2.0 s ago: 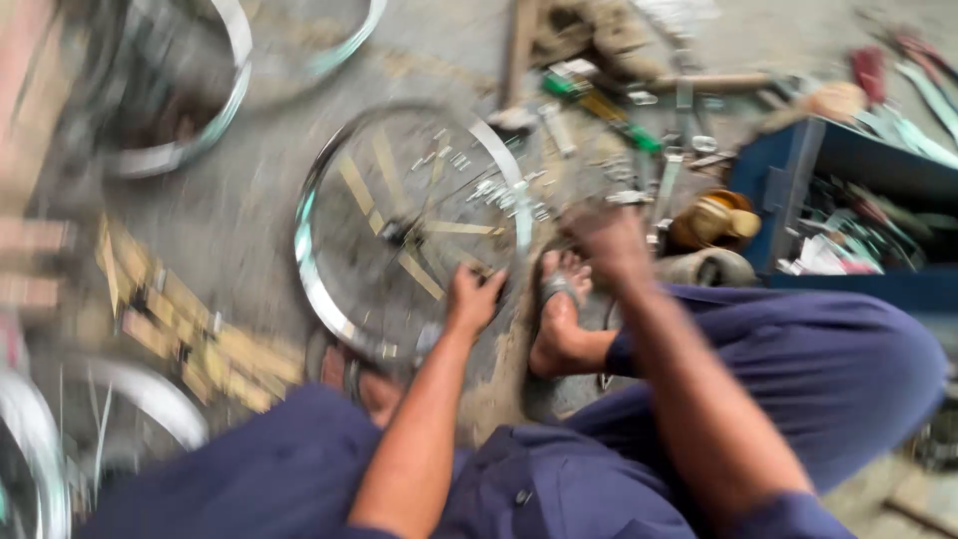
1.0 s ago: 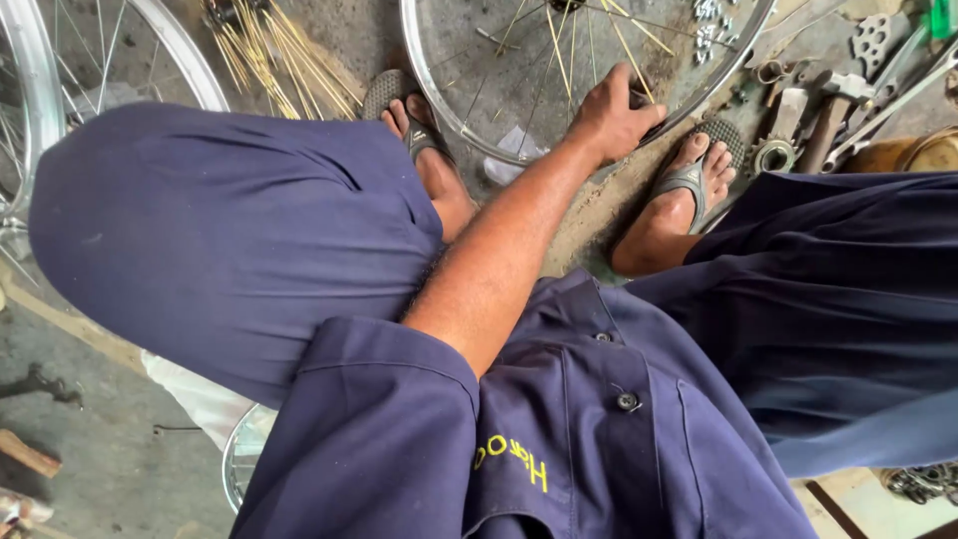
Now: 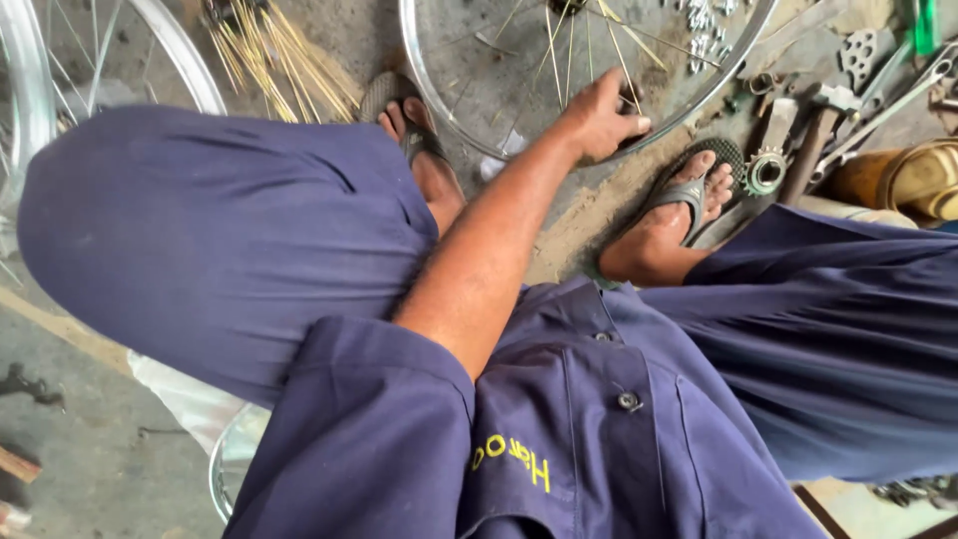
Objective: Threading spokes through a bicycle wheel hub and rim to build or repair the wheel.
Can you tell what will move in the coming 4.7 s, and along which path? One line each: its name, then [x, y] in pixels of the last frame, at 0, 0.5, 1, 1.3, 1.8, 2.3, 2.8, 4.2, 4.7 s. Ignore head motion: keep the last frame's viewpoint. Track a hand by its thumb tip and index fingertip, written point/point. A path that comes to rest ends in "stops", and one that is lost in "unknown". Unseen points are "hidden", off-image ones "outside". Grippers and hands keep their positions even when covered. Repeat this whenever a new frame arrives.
partly laced bicycle wheel with gold spokes: [576, 15] [537, 33] [557, 61] [555, 79] [539, 88] [539, 84] [527, 15] [515, 71] [496, 64]
left hand: [648, 125]/[627, 90] [619, 140]/[600, 103] [630, 176]/[601, 157] [627, 193]/[630, 179] [633, 172]/[633, 160] [639, 176]/[638, 164] [605, 99]/[594, 40] [499, 25]/outside outside
right hand: [692, 127]/[685, 137] [727, 110]/[716, 122] [665, 164]/[650, 170] [663, 173]/[649, 179] [663, 160]/[652, 157] [660, 160]/[648, 156] [702, 112]/[682, 109] [567, 145]/[558, 123] [474, 194]/[453, 190]

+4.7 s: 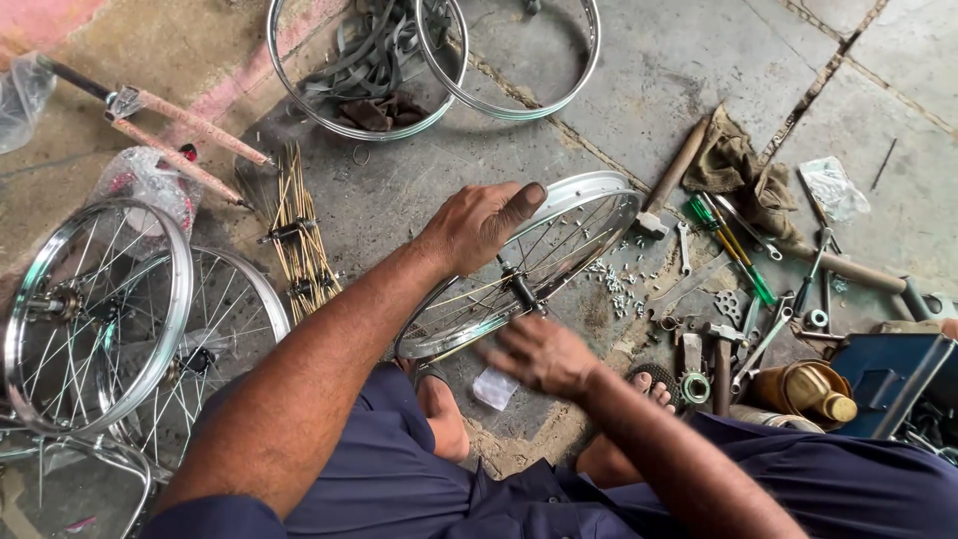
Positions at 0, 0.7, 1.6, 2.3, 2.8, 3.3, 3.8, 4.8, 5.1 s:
partly laced bicycle wheel with gold spokes: [518, 269] [522, 266] [533, 261] [511, 276] [516, 247] [510, 256] [509, 253] [504, 251] [498, 253]
left hand: [539, 200]/[525, 223] [563, 283]/[554, 270] [534, 288]/[522, 265] [510, 290]/[494, 263] [500, 252]/[500, 239] [374, 282]/[362, 294] [432, 320]/[423, 326] [422, 321]/[412, 325] [467, 304]/[456, 303]
right hand: [505, 347]/[491, 344] [520, 321]/[516, 312] [575, 291]/[591, 301] [554, 309]/[567, 309] [549, 309]/[565, 313] [534, 317]/[549, 327] [532, 315]/[548, 332] [530, 316]/[542, 327] [524, 327]/[539, 332]

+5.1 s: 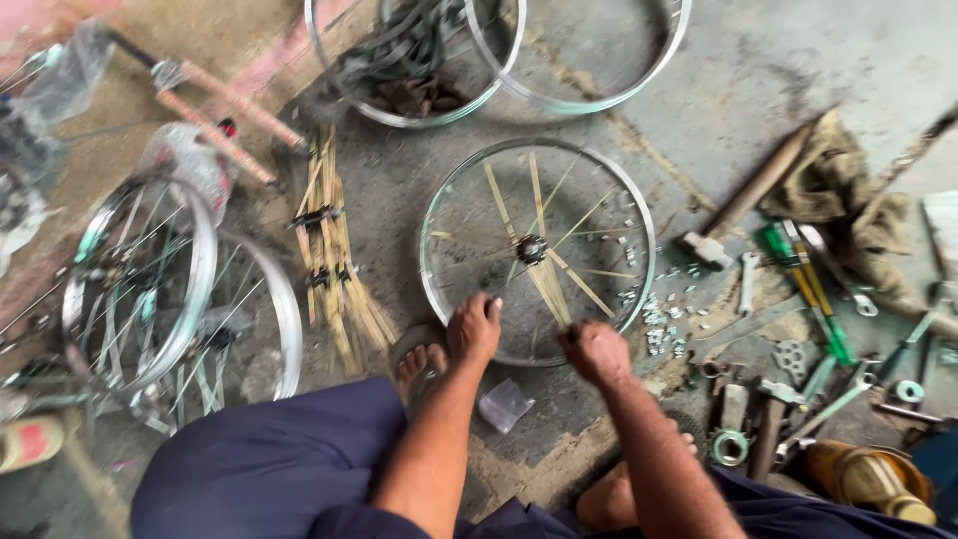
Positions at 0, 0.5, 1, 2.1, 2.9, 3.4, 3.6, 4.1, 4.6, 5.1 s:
partly laced bicycle wheel with gold spokes: [534, 250] [532, 246] [526, 252] [557, 254] [556, 253] [563, 251] [563, 253] [564, 248] [565, 235] [558, 233]
left hand: [497, 301]/[486, 299] [549, 293]/[546, 302] [537, 280]/[551, 288] [563, 296]/[552, 289] [563, 293]/[569, 293] [561, 295]/[561, 292] [565, 299]/[557, 293] [559, 298]/[553, 290] [568, 285]/[575, 291] [591, 307]/[568, 303]
right hand: [555, 333]/[571, 338] [564, 330]/[569, 328] [580, 305]/[584, 307] [564, 273]/[563, 273] [563, 282]/[562, 280] [576, 281]/[580, 281] [588, 286]/[609, 266] [570, 320]/[574, 320] [577, 333]/[573, 346] [621, 330]/[624, 333]

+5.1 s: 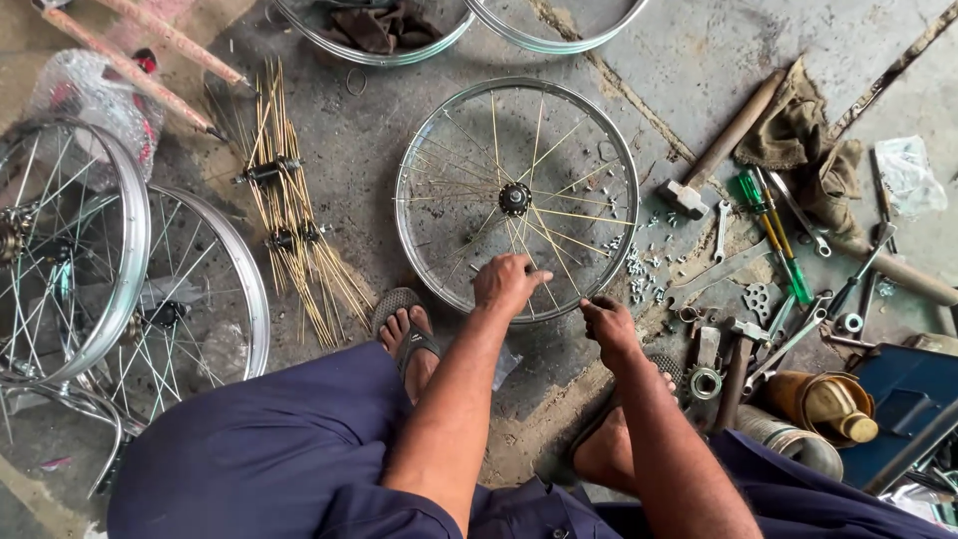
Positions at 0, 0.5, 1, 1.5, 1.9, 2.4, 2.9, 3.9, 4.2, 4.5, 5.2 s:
left hand: [552, 279]/[526, 274] [548, 281]/[521, 273] [550, 280]/[522, 267] [563, 278]/[554, 275] [566, 276]/[555, 274] [566, 276]/[552, 278] [564, 276]/[551, 278] [568, 276]/[554, 280] [567, 276]/[554, 281] [567, 277]/[552, 278] [573, 293]/[557, 274]
right hand: [579, 301]/[580, 303] [584, 302]/[585, 306] [584, 298]/[584, 302] [596, 309]/[591, 296] [590, 312]/[583, 302] [578, 308]/[578, 299] [571, 301]/[590, 300] [579, 304]/[596, 306] [575, 303]/[592, 306] [579, 304]/[597, 303] [641, 293]/[648, 285]

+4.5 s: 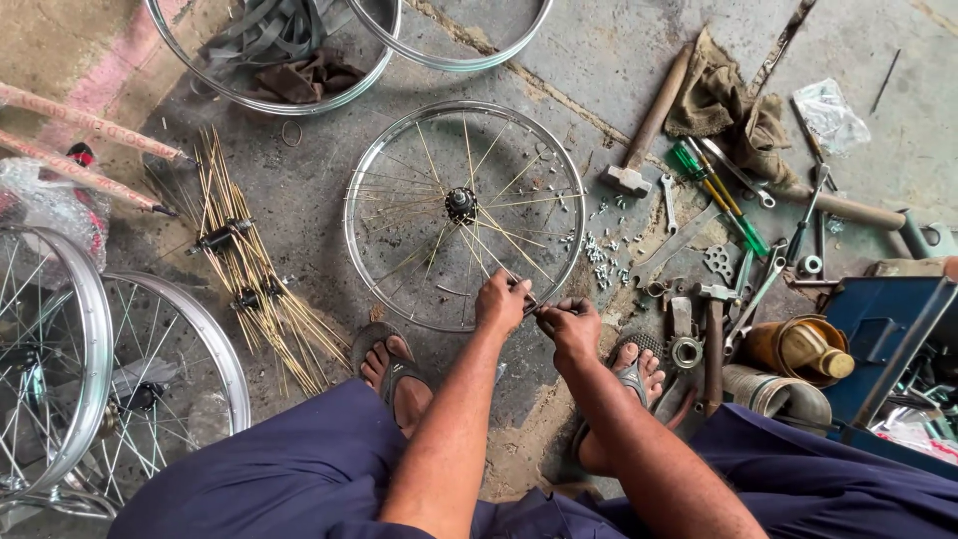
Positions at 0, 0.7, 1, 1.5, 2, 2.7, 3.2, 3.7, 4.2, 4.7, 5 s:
partly laced bicycle wheel with gold spokes: [463, 211] [466, 214] [458, 216] [465, 214] [457, 213] [458, 209] [480, 198] [488, 192] [479, 202] stops
handful of small silver spoke nipples: [602, 260] [602, 260] [593, 250] hidden hidden [612, 277] hidden hidden hidden hidden hidden
left hand: [529, 283]/[516, 286] [538, 297]/[520, 282] [532, 300]/[511, 284] [536, 302]/[511, 285] [527, 302]/[505, 282] [527, 297]/[504, 278] [555, 275]/[515, 252] [532, 269]/[526, 259] [516, 287]/[503, 282] [546, 268]/[532, 264] [547, 271]/[534, 266]
right hand: [545, 308]/[562, 303] [604, 284]/[610, 274] [590, 257]/[598, 219] [594, 254]/[583, 233] [609, 292]/[587, 254] [633, 259]/[625, 259] [576, 282]/[570, 276] [573, 281]/[568, 276] [575, 276]/[576, 273] [566, 295]/[565, 286] [560, 293]/[567, 286]

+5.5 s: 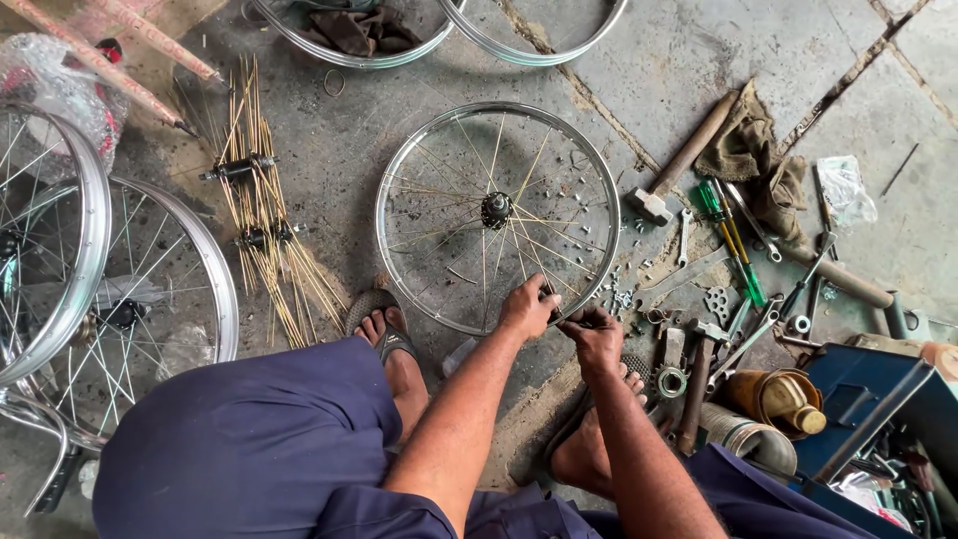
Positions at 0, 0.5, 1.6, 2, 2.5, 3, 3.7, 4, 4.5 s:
left hand: [558, 297]/[545, 287] [557, 299]/[548, 297] [550, 303]/[541, 289] [550, 299]/[531, 280] [549, 304]/[533, 287] [549, 306]/[541, 289] [557, 308]/[548, 293] [559, 306]/[549, 292] [509, 259]/[495, 269]
right hand: [561, 323]/[571, 319] [559, 322]/[567, 319] [550, 318]/[558, 306] [563, 318]/[559, 310] [562, 321]/[559, 311] [559, 319]/[556, 315] [567, 320]/[561, 315] [567, 319]/[563, 315] [575, 305]/[572, 303]

